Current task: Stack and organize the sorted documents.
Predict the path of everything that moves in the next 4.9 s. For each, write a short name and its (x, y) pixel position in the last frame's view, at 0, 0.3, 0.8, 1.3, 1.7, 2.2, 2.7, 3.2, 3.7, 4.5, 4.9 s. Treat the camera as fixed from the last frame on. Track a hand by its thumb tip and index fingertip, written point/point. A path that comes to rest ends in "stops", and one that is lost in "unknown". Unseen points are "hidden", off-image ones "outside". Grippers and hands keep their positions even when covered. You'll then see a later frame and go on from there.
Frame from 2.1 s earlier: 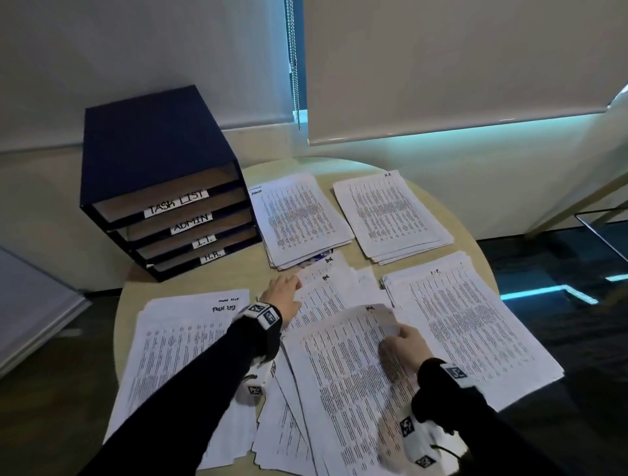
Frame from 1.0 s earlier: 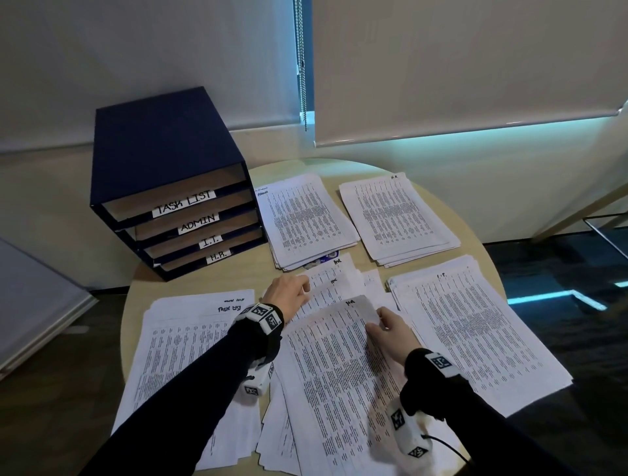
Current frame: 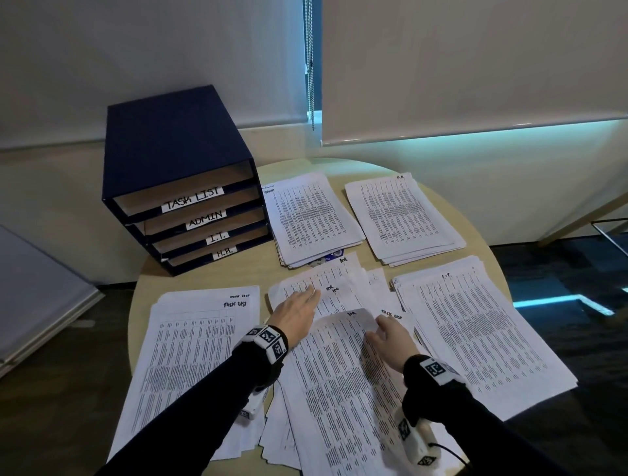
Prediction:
left hand: (311, 307)/(319, 285) (320, 304)/(323, 310) (314, 305)/(313, 301) (321, 303)/(314, 307) (328, 325)/(333, 314) (325, 305)/(321, 306) (328, 300)/(320, 304) (326, 309)/(324, 312) (325, 309)/(318, 311) (330, 310)/(324, 313) (315, 281)/(312, 261)
right hand: (367, 330)/(376, 332) (362, 326)/(368, 329) (360, 325)/(366, 319) (364, 329)/(370, 334) (362, 332)/(368, 331) (367, 331)/(376, 325) (367, 330)/(376, 334) (364, 329)/(373, 332) (367, 329)/(378, 334) (368, 328)/(371, 325) (370, 327)/(375, 327)

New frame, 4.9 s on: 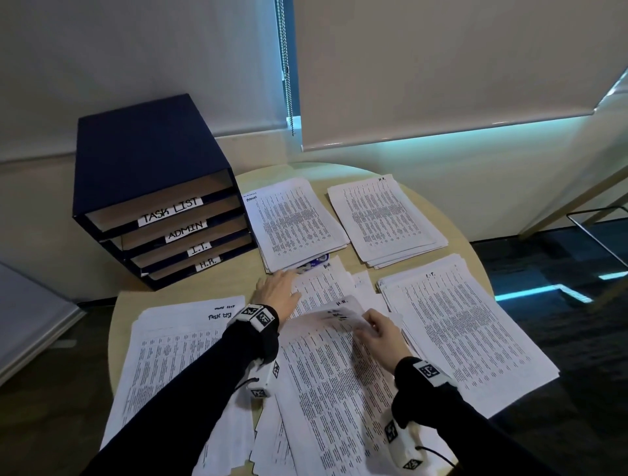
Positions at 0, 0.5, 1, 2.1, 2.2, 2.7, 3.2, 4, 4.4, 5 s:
bunch of printed sheets marked H.R.: (336, 388) (339, 385) (330, 275) (315, 262) (306, 264) (379, 215) (379, 216) (378, 221) stops
left hand: (300, 288)/(296, 267) (316, 305)/(316, 314) (281, 234)/(276, 222) (276, 285)/(273, 279) (275, 291)/(274, 282) (311, 326)/(305, 299) (313, 332)/(309, 299) (304, 310)/(296, 315) (302, 315)/(292, 321) (285, 312)/(287, 317)
right hand: (357, 331)/(361, 331) (360, 325)/(365, 326) (377, 254)/(383, 240) (352, 285)/(353, 272) (355, 305)/(356, 291) (424, 260)/(419, 250) (418, 237)/(424, 223) (385, 341)/(386, 335) (377, 335)/(382, 340) (388, 339)/(388, 336)

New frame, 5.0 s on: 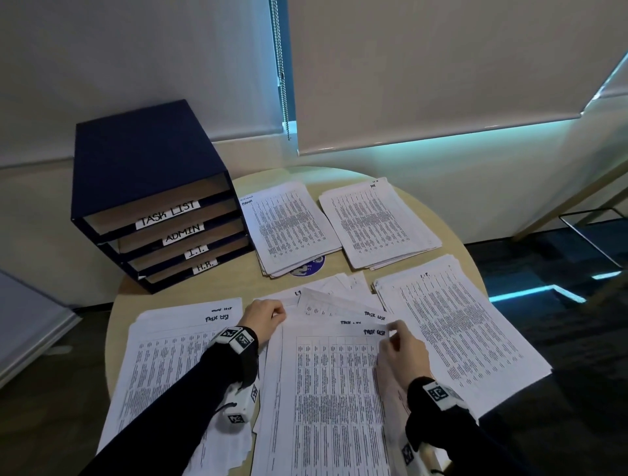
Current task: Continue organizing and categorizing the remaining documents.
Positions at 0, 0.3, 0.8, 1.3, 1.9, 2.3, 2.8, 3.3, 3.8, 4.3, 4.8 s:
bunch of printed sheets marked Task List: (332, 402) (331, 413) (326, 406) (329, 413) (330, 414) (329, 415) (333, 413) (335, 410) (334, 413) stops
left hand: (282, 313)/(283, 318) (282, 313)/(284, 315) (288, 311)/(285, 313) (294, 330)/(293, 332) (290, 321)/(289, 319) (298, 321)/(287, 321) (313, 301)/(317, 291) (298, 321)/(303, 324) (288, 311)/(290, 300) (282, 330)/(286, 329) (286, 321)/(286, 326)
right hand: (383, 338)/(383, 335) (379, 356)/(377, 355) (370, 341)/(370, 348) (366, 347)/(377, 357) (366, 355)/(365, 350) (367, 354)/(373, 359) (371, 347)/(377, 350) (380, 353)/(379, 347) (365, 352)/(369, 343) (370, 355)/(370, 352) (366, 349)/(371, 348)

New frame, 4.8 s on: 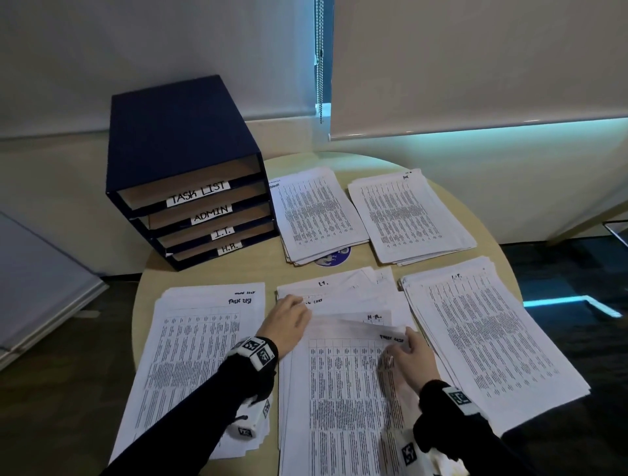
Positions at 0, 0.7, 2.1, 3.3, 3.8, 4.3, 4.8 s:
bunch of printed sheets marked Task List: (347, 407) (349, 409) (341, 403) (349, 266) (339, 254) (270, 275) (201, 378)
left hand: (309, 310)/(308, 315) (321, 322)/(320, 314) (304, 264)/(307, 262) (297, 253)/(288, 231) (297, 260)/(291, 255) (232, 279)/(230, 268) (161, 372)/(130, 363)
right hand: (389, 347)/(394, 346) (390, 351)/(389, 347) (387, 348)/(389, 345) (394, 251)/(424, 227) (377, 276)/(379, 263) (368, 308)/(371, 299) (373, 342)/(390, 326)

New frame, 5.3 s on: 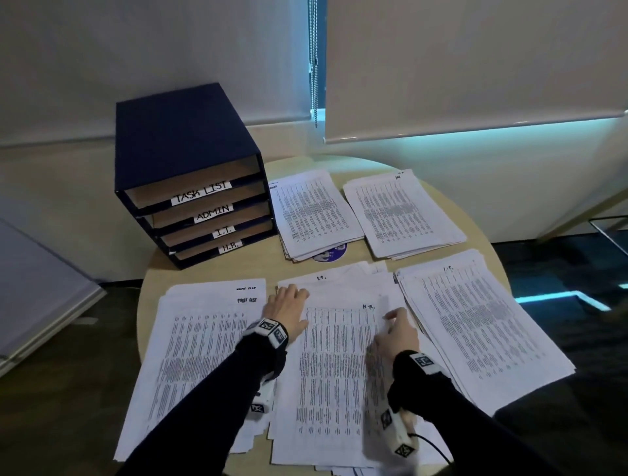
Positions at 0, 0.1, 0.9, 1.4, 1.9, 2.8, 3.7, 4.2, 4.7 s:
bunch of printed sheets marked H.R.: (334, 373) (340, 377) (359, 385) (355, 397) (360, 393) (352, 390) (374, 387) (376, 391) (368, 387)
bunch of printed sheets marked Admin: hidden (336, 292) (336, 292) (336, 292) (336, 292) (336, 292) (341, 297) (343, 307) (338, 310)
left hand: (308, 318)/(307, 293) (307, 309)/(307, 298) (320, 324)/(304, 324) (307, 321)/(304, 310) (315, 325)/(317, 325) (309, 299)/(301, 300) (307, 306)/(311, 297) (315, 330)/(311, 323) (302, 335)/(293, 333)
right hand: (386, 332)/(390, 321) (389, 334)/(393, 319) (395, 340)/(408, 348) (386, 353)/(387, 352) (383, 338)/(395, 332) (374, 336)/(383, 337) (401, 329)/(409, 311) (403, 337)/(408, 324) (395, 337)/(394, 329)

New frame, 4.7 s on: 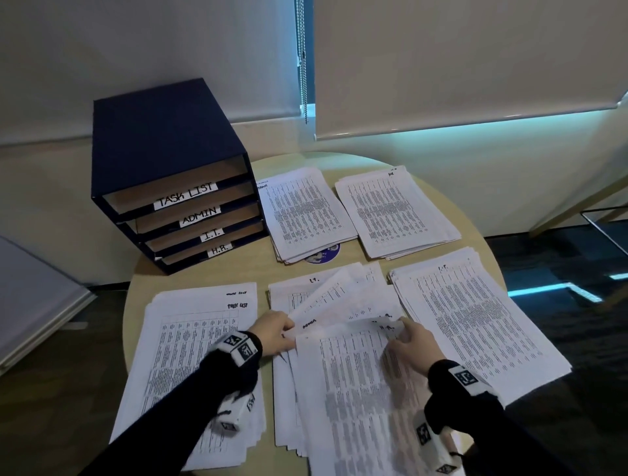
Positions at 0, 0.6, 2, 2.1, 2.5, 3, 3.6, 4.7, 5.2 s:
bunch of printed sheets marked H.R.: (363, 396) (348, 389) (347, 253) (344, 251) (343, 243) (381, 210) (393, 214) stops
bunch of printed sheets marked Admin: (332, 313) hidden (337, 381) (337, 381) (337, 381) (337, 381) (337, 381) (339, 412) (341, 400)
left hand: (295, 341)/(285, 340) (309, 291)/(319, 287) (300, 257)/(282, 230) (298, 257)/(283, 235) (306, 254)/(299, 246) (311, 284)/(313, 281) (304, 333)/(300, 317) (288, 332)/(282, 327) (294, 322)/(296, 316)
right hand: (390, 341)/(389, 333) (391, 349)/(393, 310) (369, 253)/(385, 242) (366, 258)/(379, 246) (359, 286)/(365, 272) (425, 250)/(423, 246) (381, 273)/(374, 270) (365, 344)/(363, 345) (370, 335)/(372, 336)

